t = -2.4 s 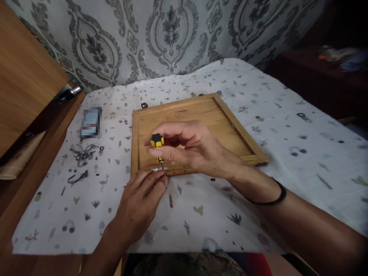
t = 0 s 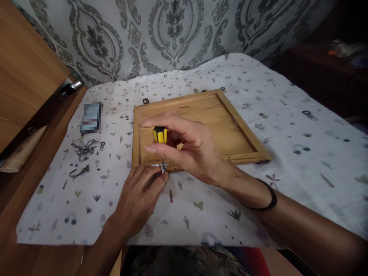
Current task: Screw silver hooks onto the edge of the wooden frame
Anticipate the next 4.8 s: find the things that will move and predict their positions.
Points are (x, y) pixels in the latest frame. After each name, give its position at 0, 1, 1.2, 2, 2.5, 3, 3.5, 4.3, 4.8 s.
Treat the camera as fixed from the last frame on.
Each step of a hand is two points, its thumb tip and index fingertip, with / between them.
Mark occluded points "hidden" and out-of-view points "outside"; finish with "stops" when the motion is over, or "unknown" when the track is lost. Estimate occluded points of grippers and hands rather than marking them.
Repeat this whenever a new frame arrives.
right hand: (144, 147)/(143, 135) (147, 144)/(150, 150) (145, 152)/(159, 152) (152, 145)/(149, 147) (149, 148)/(152, 145) (142, 156)/(156, 150) (145, 154)/(162, 149) (150, 143)/(150, 139) (149, 142)/(156, 140)

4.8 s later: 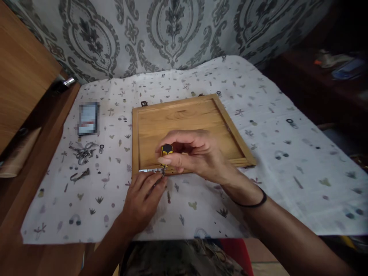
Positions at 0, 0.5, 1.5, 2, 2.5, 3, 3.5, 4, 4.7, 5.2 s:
yellow and black screwdriver: (166, 153) (166, 158) (164, 163) (163, 163) (163, 163) (164, 165) (166, 165) (164, 167) (160, 163) (161, 162)
left hand: (162, 185)/(167, 180) (163, 185)/(167, 180) (165, 184)/(158, 168) (164, 183)/(157, 165) (166, 183)/(153, 161) (164, 182)/(155, 162) stops
right hand: (154, 164)/(158, 156) (155, 170)/(158, 158) (152, 177)/(162, 165) (152, 176)/(162, 164) (149, 176)/(163, 166) (154, 174)/(154, 168) (154, 175)/(157, 167) (156, 178)/(157, 166) (144, 176)/(163, 163) (142, 175)/(170, 166)

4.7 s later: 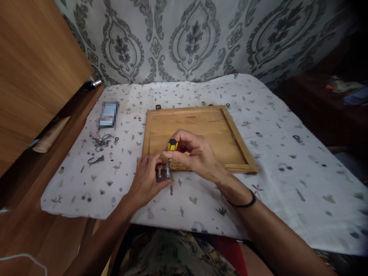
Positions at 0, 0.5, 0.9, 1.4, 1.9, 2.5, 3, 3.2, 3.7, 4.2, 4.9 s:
yellow and black screwdriver: (172, 149) (173, 148) (174, 147) (183, 148) (184, 148) (184, 148) (184, 149) (180, 151) (180, 147) (174, 159) (186, 150)
left hand: (172, 177)/(165, 157) (172, 178)/(165, 157) (172, 179)/(165, 155) (173, 179)/(164, 154) (171, 182)/(163, 155) (166, 178)/(165, 164) (165, 178)/(167, 166) (165, 176)/(166, 168) (165, 179)/(165, 169) (166, 177)/(165, 166) (166, 175)/(167, 166)
right hand: (160, 154)/(174, 152) (158, 153)/(179, 155) (162, 148)/(175, 153) (166, 159)/(166, 164) (165, 159)/(167, 165) (166, 159)/(168, 166) (166, 159)/(167, 165) (163, 161)/(167, 166) (161, 164)/(159, 163) (168, 162)/(167, 149) (176, 150)/(179, 157)

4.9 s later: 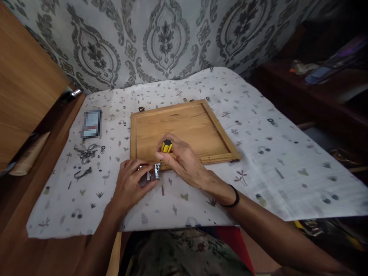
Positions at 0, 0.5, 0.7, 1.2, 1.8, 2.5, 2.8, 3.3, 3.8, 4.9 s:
yellow and black screwdriver: (165, 150) (164, 150) (162, 151) (156, 147) (152, 147) (149, 147) (149, 153) (150, 164) (154, 158) (154, 152)
right hand: (154, 152)/(161, 158) (153, 151)/(160, 157) (151, 153)/(159, 158) (131, 147)/(133, 147) (145, 125)/(133, 152) (124, 129)/(152, 152) (146, 131)/(154, 164) (140, 157)/(138, 163) (147, 169)/(149, 168) (139, 161)/(158, 153)

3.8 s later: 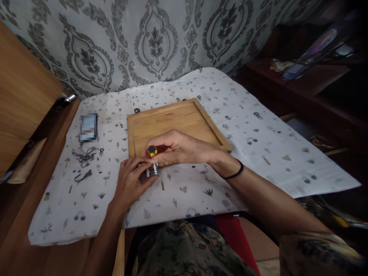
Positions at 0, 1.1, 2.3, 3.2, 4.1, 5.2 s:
yellow and black screwdriver: (153, 153) (152, 148) (156, 147) (155, 144) (147, 145) (150, 144)
right hand: (148, 163)/(148, 163) (139, 156)/(156, 149) (144, 150)/(159, 151) (142, 147)/(157, 149) (132, 117)/(144, 151) (146, 115)/(143, 147)

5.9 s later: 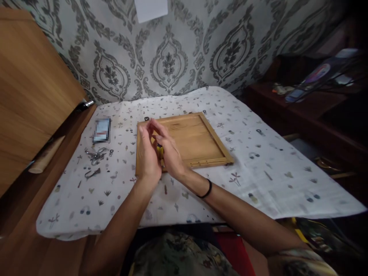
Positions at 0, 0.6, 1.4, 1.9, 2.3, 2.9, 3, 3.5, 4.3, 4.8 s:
yellow and black screwdriver: (160, 152) (157, 149) (163, 152) (161, 145) (158, 151) (160, 150) (159, 150) (155, 149) (172, 149) (170, 151)
left hand: (136, 127)/(154, 121) (135, 115)/(150, 110) (141, 127)/(167, 120) (136, 116)/(152, 111) (135, 121)/(152, 121) (164, 179)/(161, 169) (164, 179)/(161, 170) (166, 178)/(160, 170) (162, 179)/(160, 168) (163, 179)/(160, 168)
right hand: (155, 134)/(148, 122) (160, 143)/(151, 121) (165, 122)/(154, 115) (163, 140)/(152, 128) (154, 143)/(148, 149) (154, 141)/(156, 151) (152, 141)/(155, 152) (147, 142)/(152, 152) (172, 141)/(167, 147) (168, 147)/(164, 150)

